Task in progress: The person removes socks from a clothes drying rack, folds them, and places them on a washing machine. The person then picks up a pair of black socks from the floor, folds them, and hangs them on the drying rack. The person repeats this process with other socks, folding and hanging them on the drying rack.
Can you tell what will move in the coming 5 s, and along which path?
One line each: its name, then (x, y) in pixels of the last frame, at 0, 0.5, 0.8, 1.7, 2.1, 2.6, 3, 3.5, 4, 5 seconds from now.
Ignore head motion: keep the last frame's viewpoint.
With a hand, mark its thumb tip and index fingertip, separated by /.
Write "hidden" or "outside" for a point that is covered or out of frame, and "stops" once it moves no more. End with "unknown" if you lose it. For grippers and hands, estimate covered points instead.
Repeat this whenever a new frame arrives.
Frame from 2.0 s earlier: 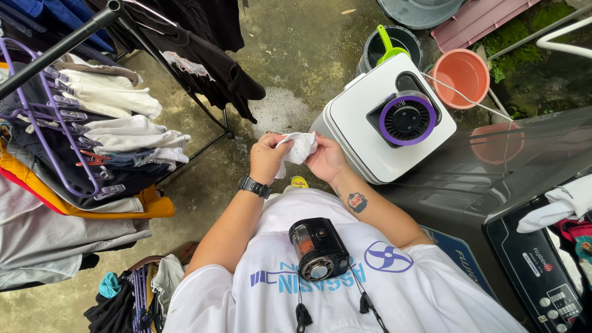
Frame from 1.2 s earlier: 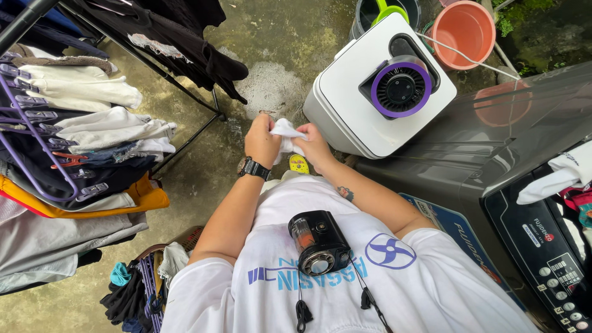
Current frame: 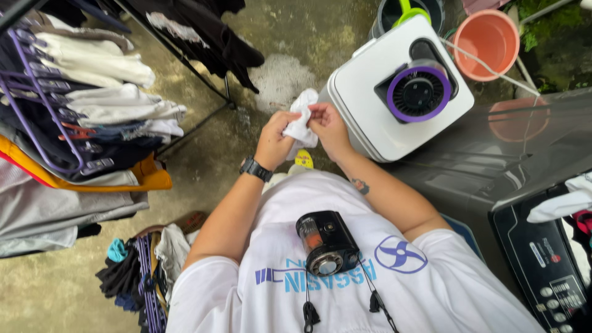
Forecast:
white sock: (302, 123) (289, 106) (293, 120) (284, 127) (301, 121) (317, 131) (322, 138) (360, 139) (333, 117) outside
left hand: (298, 128)/(299, 116) (299, 127)/(286, 121) (292, 119)/(285, 111) (281, 118)/(275, 112) (297, 132)/(296, 121) (303, 138)/(298, 138) (309, 120)/(310, 114) (344, 140)/(345, 136) (336, 84)/(346, 86) (331, 129)/(337, 127)
right hand: (308, 120)/(309, 107) (299, 111)/(301, 102) (301, 112)/(302, 107) (294, 122)/(297, 113) (301, 115)/(304, 104) (331, 115)/(334, 106) (355, 141)/(359, 129) (394, 130)/(403, 115) (350, 160)/(360, 154) outside

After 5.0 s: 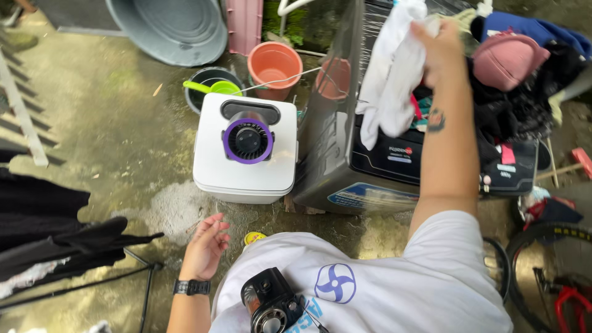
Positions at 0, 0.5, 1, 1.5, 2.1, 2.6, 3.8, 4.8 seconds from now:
white sock: (403, 79) (325, 160) stops
navy and white sock: outside outside outside outside outside outside (118, 280) (159, 265)
left hand: (215, 223)/(220, 215) (188, 252)/(192, 247) outside outside outside outside (82, 329)/(78, 323) (143, 287)/(134, 291)

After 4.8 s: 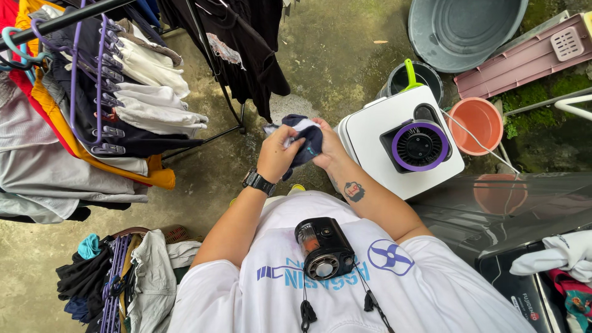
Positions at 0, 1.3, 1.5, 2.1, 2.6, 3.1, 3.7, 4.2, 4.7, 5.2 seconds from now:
navy and white sock: (300, 139) (302, 143) (299, 139) (309, 137) (310, 136) (300, 141) (302, 146) (289, 143) (283, 162) (310, 136)
left hand: (301, 141)/(294, 136) (290, 134)/(286, 128) (282, 126)/(280, 122) (297, 132)/(289, 133) (302, 129)/(293, 126) (300, 142)/(292, 126) (304, 142)/(299, 136) (281, 132)/(276, 131) (277, 156)/(271, 143) (277, 167)/(275, 158)
right hand: (313, 123)/(314, 120) (312, 138)/(312, 129) (309, 139)/(310, 139) (313, 137)/(316, 128) (302, 168)/(305, 148) (313, 147)/(313, 141) (312, 144)/(314, 140) (303, 149)/(303, 151) (291, 155)/(285, 149) (346, 92)/(344, 91)

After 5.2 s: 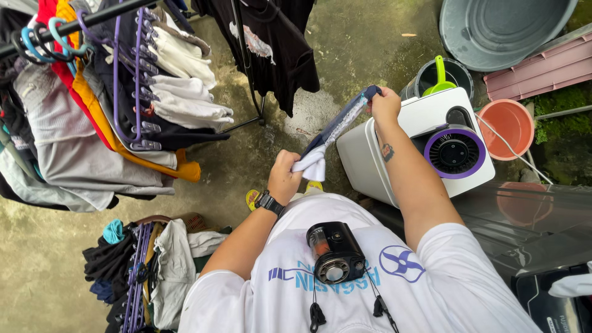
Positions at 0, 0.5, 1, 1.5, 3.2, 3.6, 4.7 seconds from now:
navy and white sock: (331, 134) (353, 118) (545, 142) outside outside hidden hidden
long black sock: hidden hidden outside hidden outside outside (265, 255)
left hand: (298, 166)/(297, 157) (287, 166)/(288, 158) (299, 167)/(296, 156) (320, 174)/(317, 160) (440, 237)/(454, 231) (465, 272)/(479, 272) (291, 260)/(277, 263)
right hand: (371, 90)/(369, 89) (428, 72)/(432, 66) outside outside outside outside (324, 275)/(322, 274)

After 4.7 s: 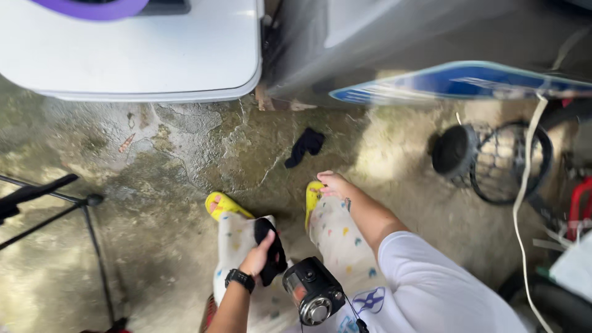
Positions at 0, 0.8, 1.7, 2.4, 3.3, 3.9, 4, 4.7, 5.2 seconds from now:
long black sock: (269, 250) (257, 209) outside (98, 302) outside outside outside outside outside
short black sock: (305, 146) (233, 155) outside outside outside outside outside outside outside
left hand: (275, 236)/(277, 252) (258, 203)/(257, 202) outside outside/(88, 332) outside outside outside outside outside
right hand: (313, 175)/(314, 172) (283, 131)/(280, 138) (101, 318)/(90, 307) outside outside outside outside outside outside

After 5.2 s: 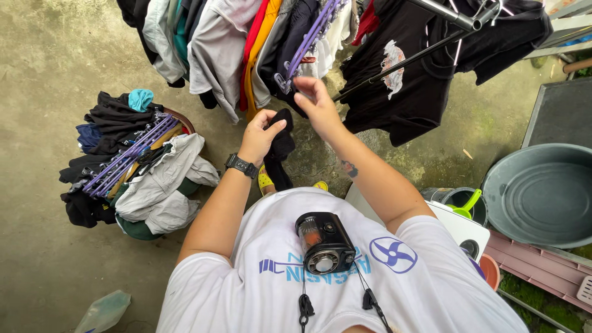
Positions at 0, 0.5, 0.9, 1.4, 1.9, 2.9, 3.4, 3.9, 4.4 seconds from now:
long black sock: (278, 153) (282, 117) (279, 115) (277, 91) stops
short black sock: (283, 132) (284, 138) (281, 134) (268, 129) (284, 118) (302, 124) (311, 116) (304, 116) (303, 115)
left hand: (284, 121)/(282, 118) (287, 114)/(279, 112) (284, 106)/(275, 103) (263, 109)/(256, 108) (279, 118)/(271, 112) (293, 107)/(292, 104) (302, 105)/(301, 98) (300, 97)/(294, 93) (295, 92)/(292, 93)
right hand: (295, 99)/(295, 86) (293, 82)/(285, 73) (290, 82)/(285, 77) (302, 76)/(302, 70) (295, 106)/(294, 106) (312, 111)/(313, 110) (313, 78)/(309, 67) (304, 76)/(304, 70) (312, 68)/(309, 68)

